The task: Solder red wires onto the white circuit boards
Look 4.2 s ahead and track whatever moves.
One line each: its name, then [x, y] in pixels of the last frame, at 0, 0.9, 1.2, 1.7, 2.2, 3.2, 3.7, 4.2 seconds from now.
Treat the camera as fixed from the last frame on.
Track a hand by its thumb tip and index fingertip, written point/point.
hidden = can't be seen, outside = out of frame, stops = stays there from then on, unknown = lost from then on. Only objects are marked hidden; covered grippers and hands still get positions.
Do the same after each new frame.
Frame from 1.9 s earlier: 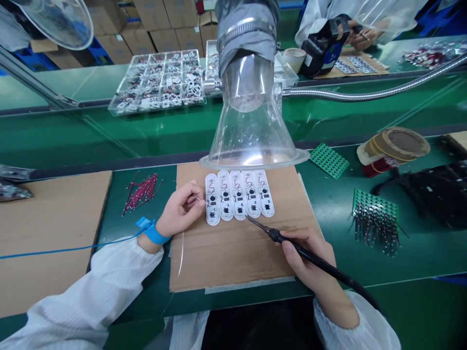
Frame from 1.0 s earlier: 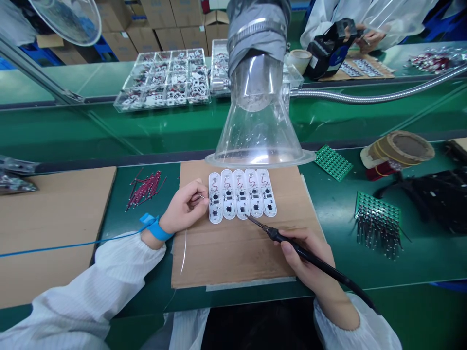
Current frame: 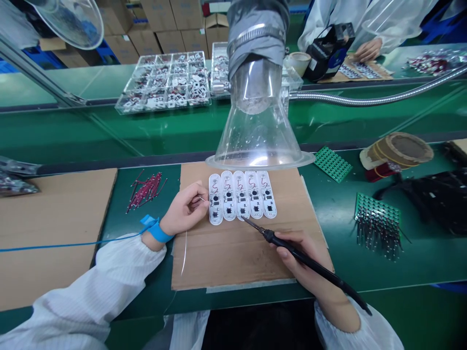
black soldering iron: [295, 251] [303, 251] [306, 251] [346, 256] [337, 254] [333, 255] [331, 253] [339, 253]
thin silver solder wire: [188, 217] [196, 214] [195, 214] [230, 217] [231, 216] [231, 218] [230, 217] [215, 217]
left hand: [209, 200]/[206, 204] [215, 203]/[212, 207] [213, 202]/[211, 206] [248, 209]/[248, 215] [249, 208]/[249, 214] [248, 208]/[248, 215] [247, 209]/[247, 216] [229, 205]/[229, 211]
right hand: [276, 246]/[276, 238] [284, 241]/[284, 237] [287, 241]/[286, 235] [328, 240]/[323, 239] [316, 240]/[313, 238] [313, 240]/[312, 237] [309, 241]/[307, 237] [318, 240]/[314, 236]

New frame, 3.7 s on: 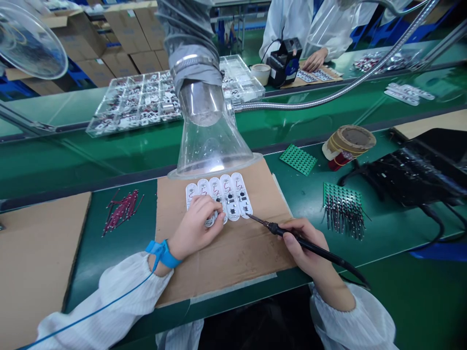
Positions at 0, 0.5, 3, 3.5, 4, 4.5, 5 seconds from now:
black soldering iron: [299, 240] [306, 239] outside hidden hidden hidden hidden
thin silver solder wire: [204, 222] [188, 223] hidden [152, 241] [198, 193] [175, 175] [200, 190]
row of five white circuit boards: [219, 199] [219, 201] [41, 112] stops
left hand: [220, 211]/[220, 218] [202, 210]/[203, 216] unknown
right hand: [281, 232]/[279, 229] [288, 230]/[285, 226] outside unknown

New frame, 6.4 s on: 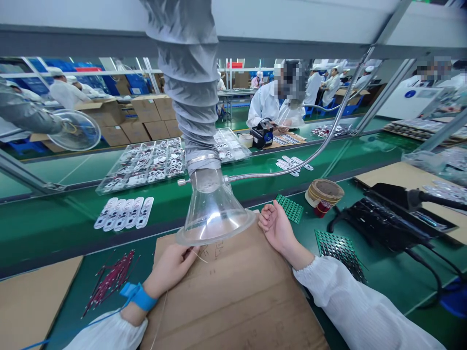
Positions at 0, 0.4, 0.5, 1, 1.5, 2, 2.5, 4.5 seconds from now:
thin silver solder wire: [193, 252] [192, 252] [193, 250] [193, 252] [194, 251] [197, 249] [200, 246] [197, 242]
set of three white circuit boards: [291, 165] [291, 165] [291, 165] [291, 165] [291, 165] [291, 165] [259, 171] [238, 177]
right hand: [272, 198]/[267, 209] [270, 201]/[266, 210] [268, 201]/[265, 210] [267, 202]/[265, 212] [263, 203]/[264, 213] [251, 210]/[254, 215] [257, 178]/[262, 172] [238, 195]/[243, 193]

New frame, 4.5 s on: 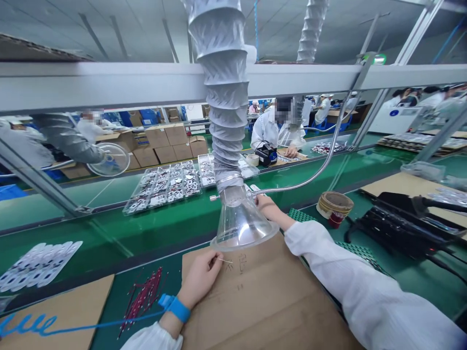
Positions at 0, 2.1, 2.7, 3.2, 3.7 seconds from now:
thin silver solder wire: [220, 259] hidden hidden [205, 309] [171, 328]
set of three white circuit boards: [255, 193] [264, 266] [256, 274] [250, 274] [248, 268]
single white oval circuit board: hidden [238, 200] [226, 235] [211, 277] [225, 278]
brown cardboard work mat: [255, 303] [255, 303] [255, 303] [255, 303] [260, 319]
right hand: [252, 211]/[257, 209] [264, 263]/[258, 264] [267, 262]/[260, 263] [264, 270]/[254, 267] [293, 251]/[287, 245]

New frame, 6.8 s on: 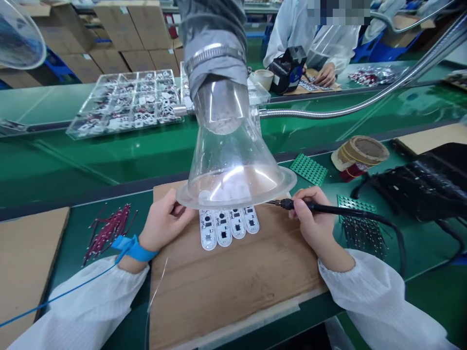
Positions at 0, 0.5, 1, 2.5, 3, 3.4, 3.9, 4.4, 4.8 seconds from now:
black soldering iron: [314, 207] [303, 211] [307, 209] [290, 214] [289, 214] [283, 215] [282, 217] [282, 219] [274, 219]
left hand: [191, 204]/[177, 213] [197, 205]/[189, 206] [196, 206]/[186, 207] [186, 202]/[184, 203] [187, 202]/[184, 203] [187, 202]/[184, 202] [186, 201]/[184, 205] stops
right hand: [294, 198]/[295, 203] [283, 202]/[284, 205] [289, 200]/[290, 204] [270, 208]/[271, 209] [269, 208]/[271, 209] [262, 211]/[264, 209] [260, 213]/[264, 211] [260, 209]/[263, 213] [253, 215]/[256, 214]

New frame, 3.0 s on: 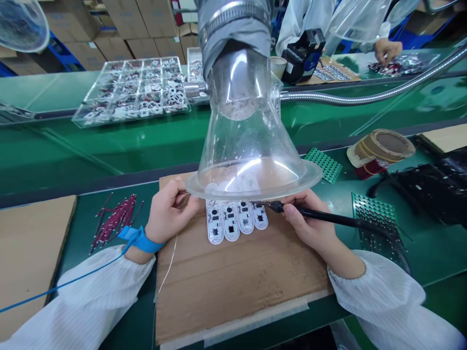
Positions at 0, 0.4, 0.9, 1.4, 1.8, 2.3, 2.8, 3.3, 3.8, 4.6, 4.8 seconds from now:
black soldering iron: [304, 212] [297, 212] [296, 215] [297, 217] [286, 216] [293, 216] [280, 218] [278, 225] [291, 220] [263, 226] [263, 226]
thin silver solder wire: [181, 204] [181, 203] [181, 203] [178, 202] [179, 203] [178, 202] [180, 203] [178, 201] [164, 202] [171, 203] [171, 203]
left hand: [195, 195]/[192, 195] [194, 195]/[191, 195] [194, 193]/[192, 198] [189, 192]/[187, 196] [191, 192]/[188, 198] [190, 193]/[188, 197] [191, 193]/[189, 200] [189, 191]/[186, 197] [175, 194]/[172, 199] [182, 196]/[180, 200] [181, 196]/[178, 201]
right hand: [282, 204]/[284, 205] [274, 208]/[276, 205] [272, 209]/[275, 208] [273, 205]/[276, 209] [264, 211]/[267, 210] [268, 207]/[270, 208] [258, 211]/[259, 211] [256, 216]/[258, 217] [266, 206]/[269, 214] [239, 216]/[246, 217] [240, 217]/[248, 218]

